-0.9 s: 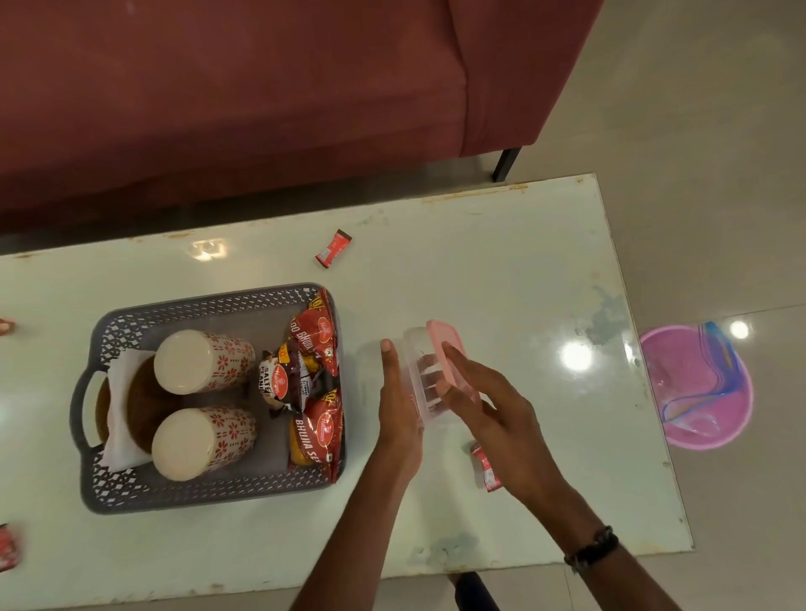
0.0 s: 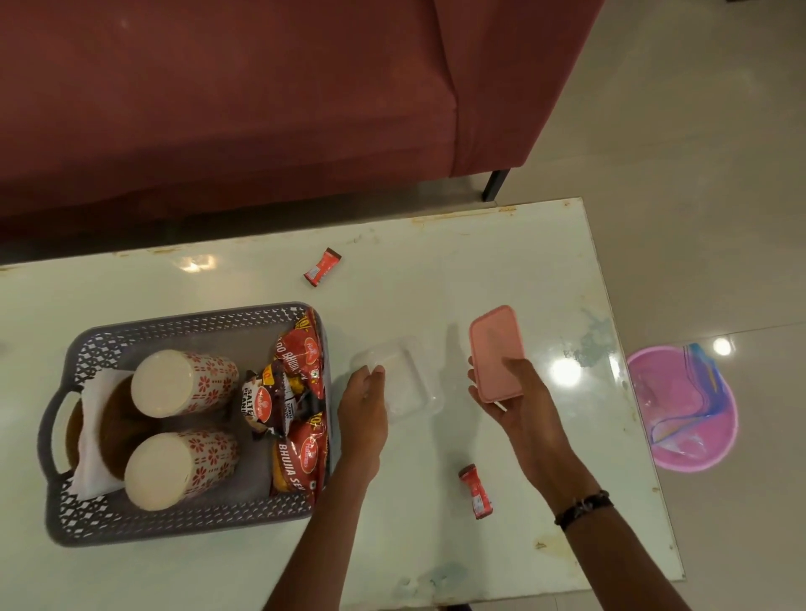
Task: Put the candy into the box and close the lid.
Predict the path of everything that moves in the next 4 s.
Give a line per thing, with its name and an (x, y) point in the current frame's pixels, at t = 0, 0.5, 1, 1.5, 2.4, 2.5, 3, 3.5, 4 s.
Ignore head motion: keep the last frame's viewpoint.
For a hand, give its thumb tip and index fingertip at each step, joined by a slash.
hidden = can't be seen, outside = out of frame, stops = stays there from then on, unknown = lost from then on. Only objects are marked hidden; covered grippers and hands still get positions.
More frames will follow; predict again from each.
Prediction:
pink box lid: (497, 354) (488, 374) stops
red wrapped candy: (476, 491) (476, 491) (464, 501) (396, 379) (409, 400) stops
red wrapped candy: (322, 267) (322, 267) (322, 267) (326, 267) (391, 389) (391, 389) (391, 389) hidden hidden
left hand: (379, 370)/(383, 368) (379, 379)/(374, 366) (372, 410)/(358, 381) (328, 278)/(319, 260) (341, 352)/(351, 356) (285, 363)/(296, 366) outside outside outside
right hand: (501, 367)/(489, 352) (484, 386)/(508, 374) (464, 510)/(453, 493) (407, 402)/(393, 377) (410, 376)/(393, 357) (374, 382)/(358, 363) (3, 518)/outside outside outside

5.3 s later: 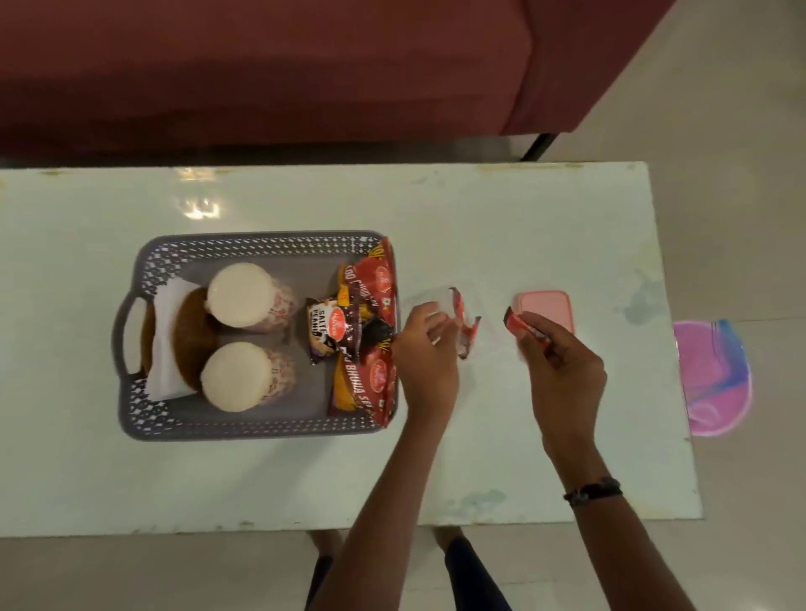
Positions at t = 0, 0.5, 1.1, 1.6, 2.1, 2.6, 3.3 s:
clear plastic box: (456, 328) (456, 328) (454, 320) (464, 330) (533, 338) (535, 337) (420, 334)
pink box lid: (545, 324) (547, 324) (472, 308) (468, 323) (537, 331) (538, 331) (421, 331)
red wrapped candy: (523, 326) (454, 328) hidden hidden hidden hidden hidden
left hand: (451, 316)/(439, 304) (436, 340)/(418, 310) (445, 333)/(424, 302) (441, 327)/(436, 304) (516, 326)/(509, 306) (515, 322)/(512, 307) (433, 391)/(427, 344)
right hand: (521, 325)/(522, 311) (532, 339)/(579, 312) (444, 315)/(476, 281) (442, 329)/(478, 300) (505, 350)/(545, 312) (499, 345)/(542, 310) (453, 359)/(459, 323)

